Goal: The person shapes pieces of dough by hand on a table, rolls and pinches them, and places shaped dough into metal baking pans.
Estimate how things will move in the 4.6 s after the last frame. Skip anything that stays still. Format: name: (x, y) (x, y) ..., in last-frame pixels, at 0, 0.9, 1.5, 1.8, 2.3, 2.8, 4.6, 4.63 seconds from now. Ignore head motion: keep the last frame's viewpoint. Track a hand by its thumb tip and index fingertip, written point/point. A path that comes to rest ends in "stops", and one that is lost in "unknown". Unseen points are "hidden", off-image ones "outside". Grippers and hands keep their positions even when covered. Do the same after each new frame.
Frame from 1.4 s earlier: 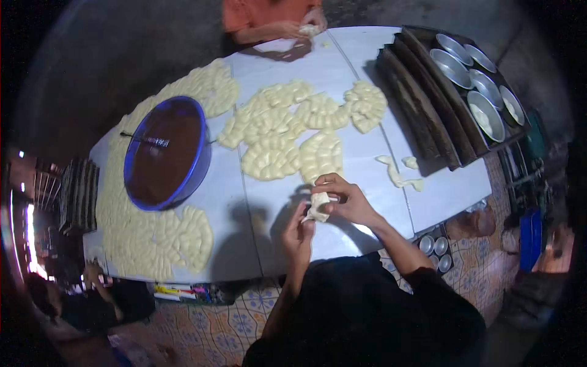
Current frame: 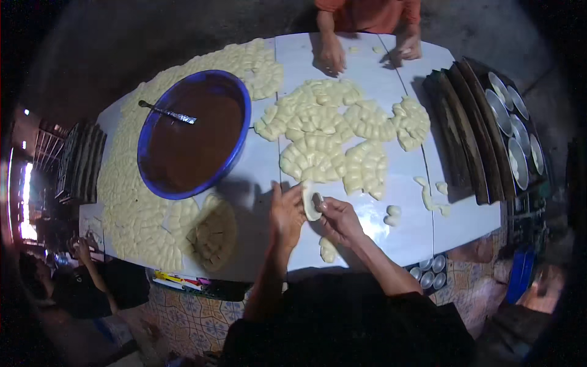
small pale dough piece: (310, 204) (368, 241) (387, 214) (396, 201) stops
small pale dough piece: hidden hidden (344, 219) (347, 222) (355, 227) (334, 190) (380, 236) (380, 228)
left hand: (273, 180)/(309, 183) (372, 239)/(371, 229) (309, 236)/(310, 229) (310, 240)/(310, 236) (350, 233)/(347, 221) (250, 208)/(314, 181) (366, 249)/(362, 245) (362, 245)/(358, 240)
right hand: (322, 204)/(313, 200) (375, 238)/(372, 217) (402, 205)/(403, 184) (338, 225)/(327, 216) (355, 231)/(349, 221) (348, 219)/(337, 187) (378, 242)/(368, 221) (380, 235)/(369, 214)

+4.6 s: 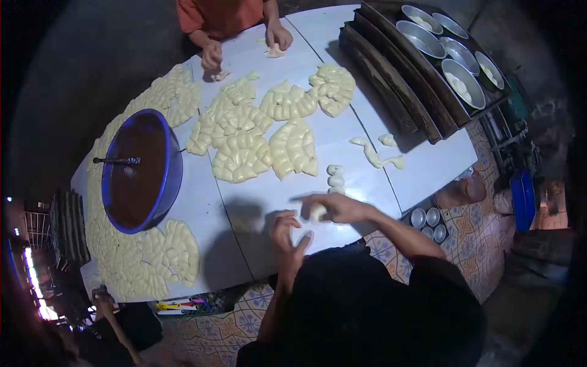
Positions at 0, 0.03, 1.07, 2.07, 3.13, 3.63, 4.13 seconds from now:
small pale dough piece: (317, 212) (317, 203) hidden (322, 186) stops
small pale dough piece: hidden hidden (287, 209) (200, 190) hidden (323, 202) (335, 189)
left hand: (307, 229)/(298, 226) (302, 226)/(293, 223) (287, 210)/(287, 204) (165, 187)/(196, 184) (288, 217)/(290, 214) (299, 225)/(297, 209) (260, 255)/(249, 249)
right hand: (321, 217)/(299, 200) (322, 211)/(301, 193) (287, 196)/(279, 189) (254, 198)/(251, 186) (296, 213)/(287, 207) (323, 210)/(306, 202) (293, 227)/(276, 223)

